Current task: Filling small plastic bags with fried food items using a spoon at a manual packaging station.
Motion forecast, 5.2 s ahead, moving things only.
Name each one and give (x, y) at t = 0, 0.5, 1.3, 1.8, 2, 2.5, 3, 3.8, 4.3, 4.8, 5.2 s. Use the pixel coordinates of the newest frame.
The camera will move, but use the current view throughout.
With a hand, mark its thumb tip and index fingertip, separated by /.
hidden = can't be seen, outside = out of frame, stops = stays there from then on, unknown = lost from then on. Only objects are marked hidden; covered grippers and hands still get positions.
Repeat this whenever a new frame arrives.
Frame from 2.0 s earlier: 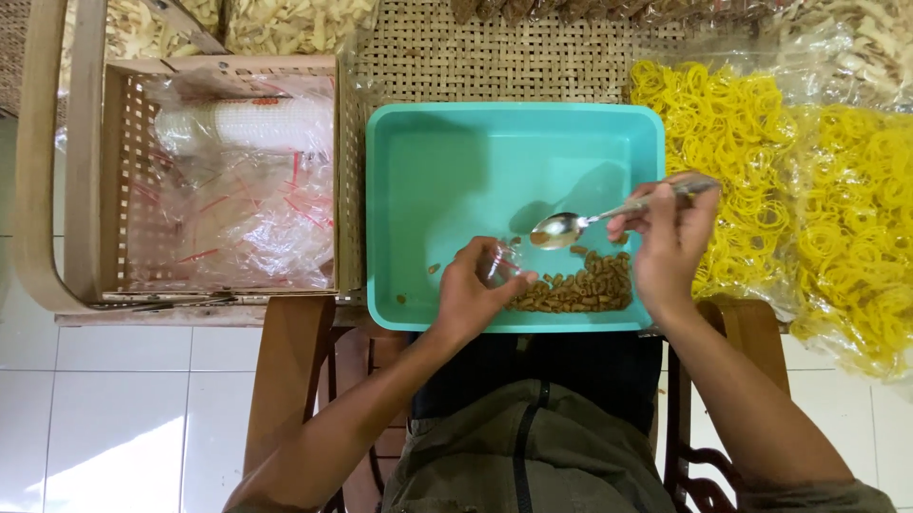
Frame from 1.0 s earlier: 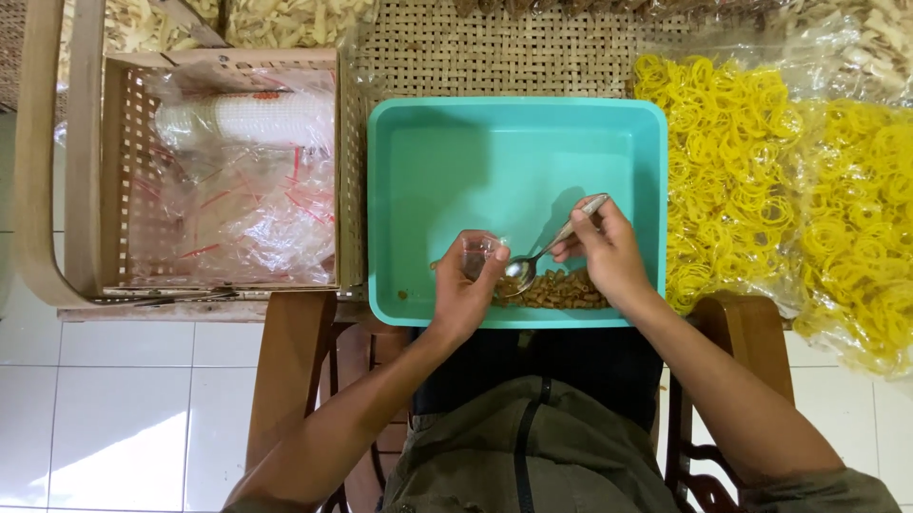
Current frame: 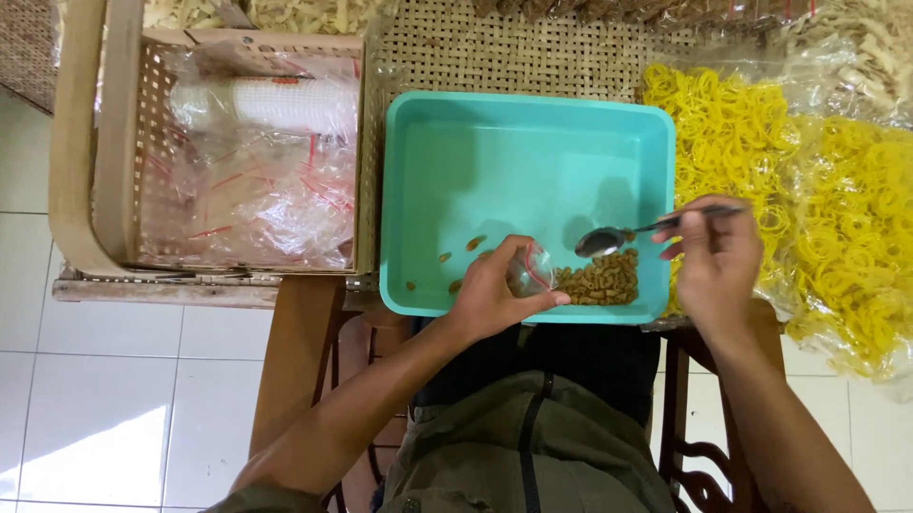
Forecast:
metal spoon: (653, 227) (628, 247) (653, 224) (601, 253) (616, 241) (606, 226) (587, 247) (635, 212) (595, 217) (581, 232) (586, 221)
small clear zip bag with fried snacks: (529, 271) (534, 273) (534, 276) (512, 257) (505, 253) (522, 267) (496, 252) (512, 260) (497, 252) (491, 249) (515, 265)
left hand: (566, 303)/(538, 254) (556, 294)/(548, 261) (558, 293)/(549, 277) (540, 257)/(528, 260) (534, 253)/(520, 257) (556, 281)/(539, 273) (527, 251)/(513, 263) (546, 278)/(526, 267) (527, 258)/(512, 251) (521, 248)/(504, 252) (540, 278)/(521, 267)
right hand: (692, 211)/(691, 209) (664, 227)/(653, 225) (701, 212)/(703, 204) (627, 230)/(620, 225) (647, 218)/(641, 214) (639, 209)/(639, 203) (611, 227)/(609, 224) (689, 177)/(688, 172) (631, 197)/(623, 198) (616, 198)/(607, 202) (613, 199)/(610, 203)

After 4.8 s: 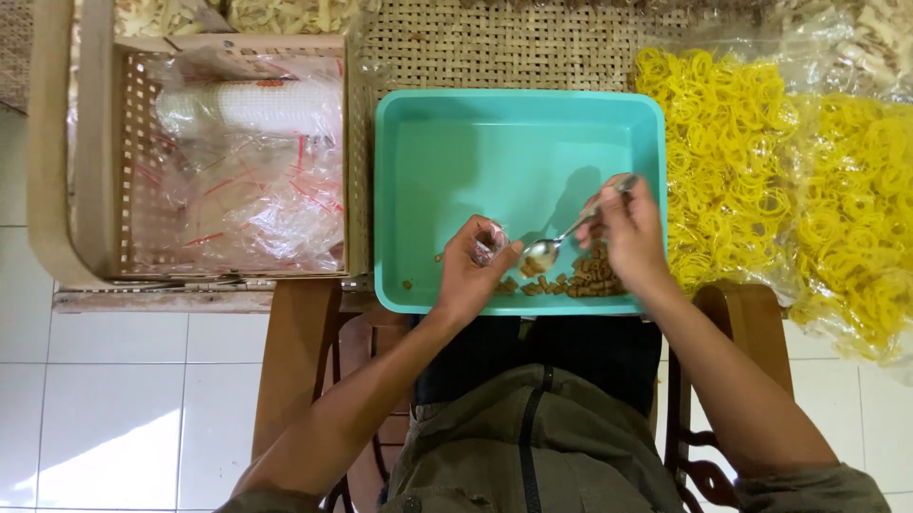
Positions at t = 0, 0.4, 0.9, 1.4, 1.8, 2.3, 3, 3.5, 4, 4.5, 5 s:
metal spoon: (578, 224) (580, 213) (556, 227) (549, 236) (565, 185) (539, 206) (560, 216) (580, 201) (517, 232) (527, 261) (618, 188)
small clear zip bag with fried snacks: (486, 245) (511, 260) (451, 222) (459, 224) (489, 240) (443, 214) (444, 212) (479, 235) (424, 204) (424, 208) (487, 231)
left hand: (517, 242)/(500, 247) (537, 272)/(518, 261) (489, 214)/(470, 213) (493, 219)/(469, 219) (521, 251)/(498, 232) (473, 202)/(457, 207) (474, 201)/(457, 208) (517, 240)/(491, 234) (454, 188)/(440, 201) (455, 188)/(434, 201) (523, 248)/(501, 221)
right hand: (612, 188)/(603, 192) (607, 190)/(604, 193) (587, 199)/(582, 201) (576, 199)/(571, 202) (601, 154)/(597, 154) (570, 182)/(566, 184) (600, 175)/(596, 176) (632, 191)/(632, 191) (548, 215)/(548, 212) (560, 235)/(557, 234) (675, 158)/(675, 156)

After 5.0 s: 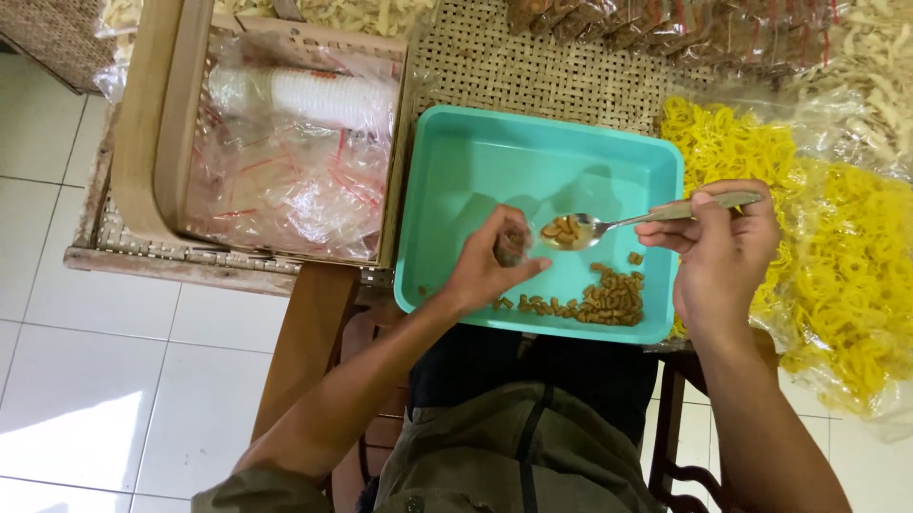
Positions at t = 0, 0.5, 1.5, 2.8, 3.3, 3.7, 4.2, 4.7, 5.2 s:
metal spoon: (645, 217) (638, 198) (558, 269) (562, 273) (653, 228) (625, 248) (592, 265) (604, 269) (607, 247)
small clear zip bag with fried snacks: (512, 242) (490, 228) (474, 212) (496, 231) (515, 248) (521, 257) (501, 240) (506, 244) (534, 265)
left hand: (545, 262)/(527, 234) (527, 232)/(503, 222) (503, 223)/(480, 208) (533, 237)/(511, 224) (538, 266)/(520, 250) (540, 275)/(535, 253) (532, 243)/(520, 235) (535, 253)/(515, 243) (556, 286)/(542, 257)
right hand: (702, 196)/(703, 194) (700, 195)/(702, 198) (591, 245)/(590, 242) (597, 248)/(593, 248) (697, 201)/(703, 200) (662, 265)/(659, 260) (628, 245)/(624, 244) (642, 242)/(634, 243) (626, 241)/(622, 241)

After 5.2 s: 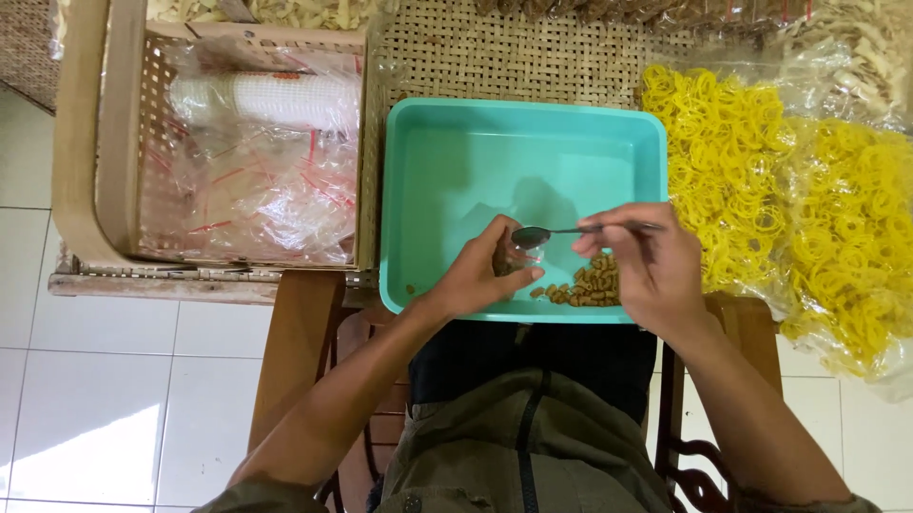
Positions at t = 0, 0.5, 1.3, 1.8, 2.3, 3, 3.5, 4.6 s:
metal spoon: (585, 229) (559, 262) (583, 228) (621, 242) (630, 256) (697, 257) (658, 266) (675, 261)
small clear zip bag with fried snacks: (516, 252) (475, 225) (509, 249) (491, 241) (514, 269) (557, 273) (550, 269) (566, 278)
left hand: (540, 272)/(525, 244) (506, 228)/(488, 220) (540, 273)/(522, 237) (512, 248)/(510, 234) (531, 284)/(518, 269) (579, 287)/(568, 266) (570, 278)/(558, 267) (584, 297)/(565, 282)
right hand: (603, 222)/(599, 221) (593, 241)/(589, 239) (617, 225)/(598, 236) (660, 221)/(655, 221) (675, 228)/(666, 227) (728, 246)/(724, 245) (699, 240)/(685, 240) (732, 252)/(728, 243)

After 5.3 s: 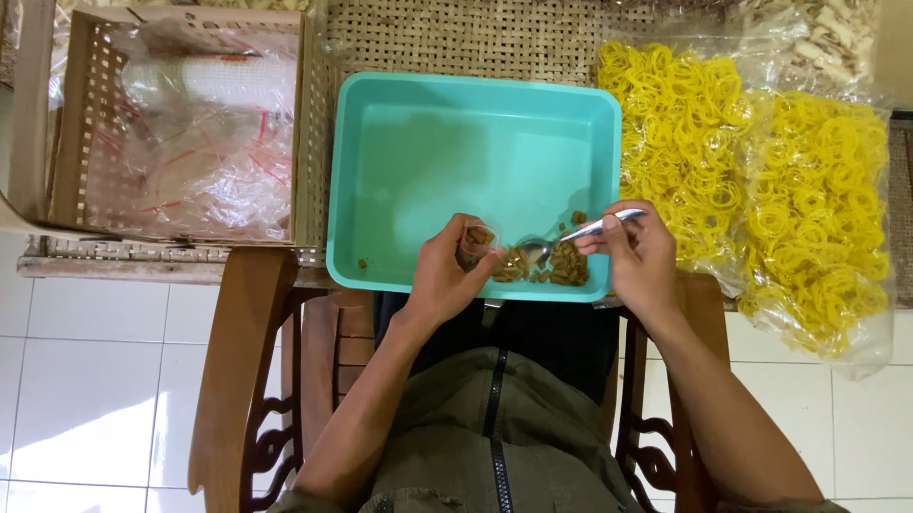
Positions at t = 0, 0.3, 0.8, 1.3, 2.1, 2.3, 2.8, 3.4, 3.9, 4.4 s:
metal spoon: (579, 234) (576, 239) (577, 248) (608, 227) (630, 224) (609, 235) (609, 233) (571, 222) (531, 227) (531, 227)
small clear zip bag with fried snacks: (475, 244) (463, 246) (498, 256) (484, 238) (517, 260) (521, 262) (506, 250) (528, 263) (531, 261) (537, 269)
left hand: (500, 251)/(487, 239) (488, 259)/(474, 241) (518, 276)/(504, 252) (507, 259)/(491, 230) (516, 289)/(517, 238) (528, 288)/(524, 241) (523, 268)/(510, 229) (535, 259)/(542, 248) (529, 248)/(531, 252) (529, 250)/(531, 254)
right hand: (613, 218)/(608, 214) (611, 219)/(605, 216) (611, 247)/(590, 254) (642, 212)/(637, 208) (693, 202)/(690, 200) (662, 224)/(661, 218) (641, 209)/(639, 205) (552, 251)/(562, 228) (534, 264)/(537, 253) (542, 257)/(541, 258)

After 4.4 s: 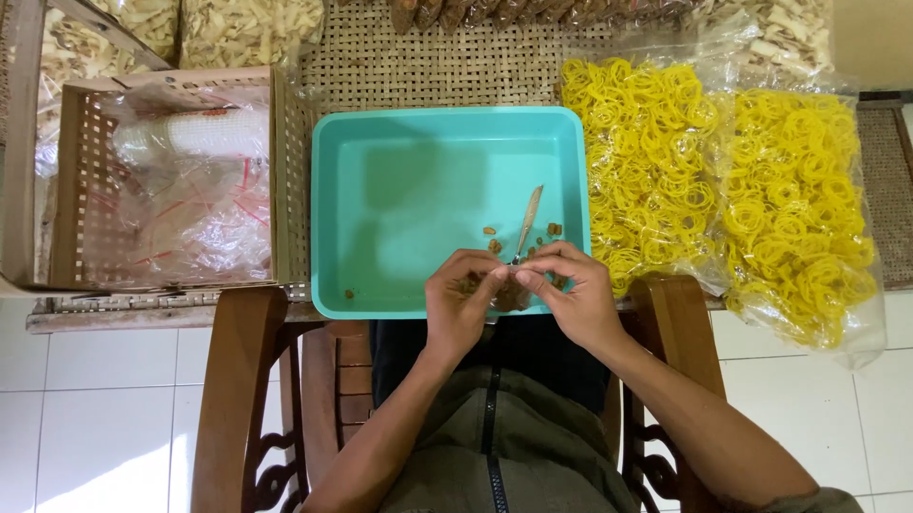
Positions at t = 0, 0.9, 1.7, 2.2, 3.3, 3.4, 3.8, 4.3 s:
small clear zip bag with fried snacks: (505, 286) (468, 131) outside outside hidden hidden hidden hidden
small empty clear zip bag: hidden hidden hidden (199, 178) (189, 176) (266, 196) (461, 218) (456, 214)
left hand: (503, 267)/(505, 270) (354, 227)/(365, 234) (360, 244)/(363, 248) (354, 244)/(358, 261) (308, 289)/(320, 277) (299, 289)/(304, 262) (433, 237)/(437, 238) (451, 248)/(391, 217)
right hand: (517, 273)/(516, 273) (515, 116)/(508, 130) outside (186, 176)/(192, 170) (213, 186)/(207, 177) (284, 198)/(278, 191) (472, 222)/(464, 211) (485, 229)/(479, 230)

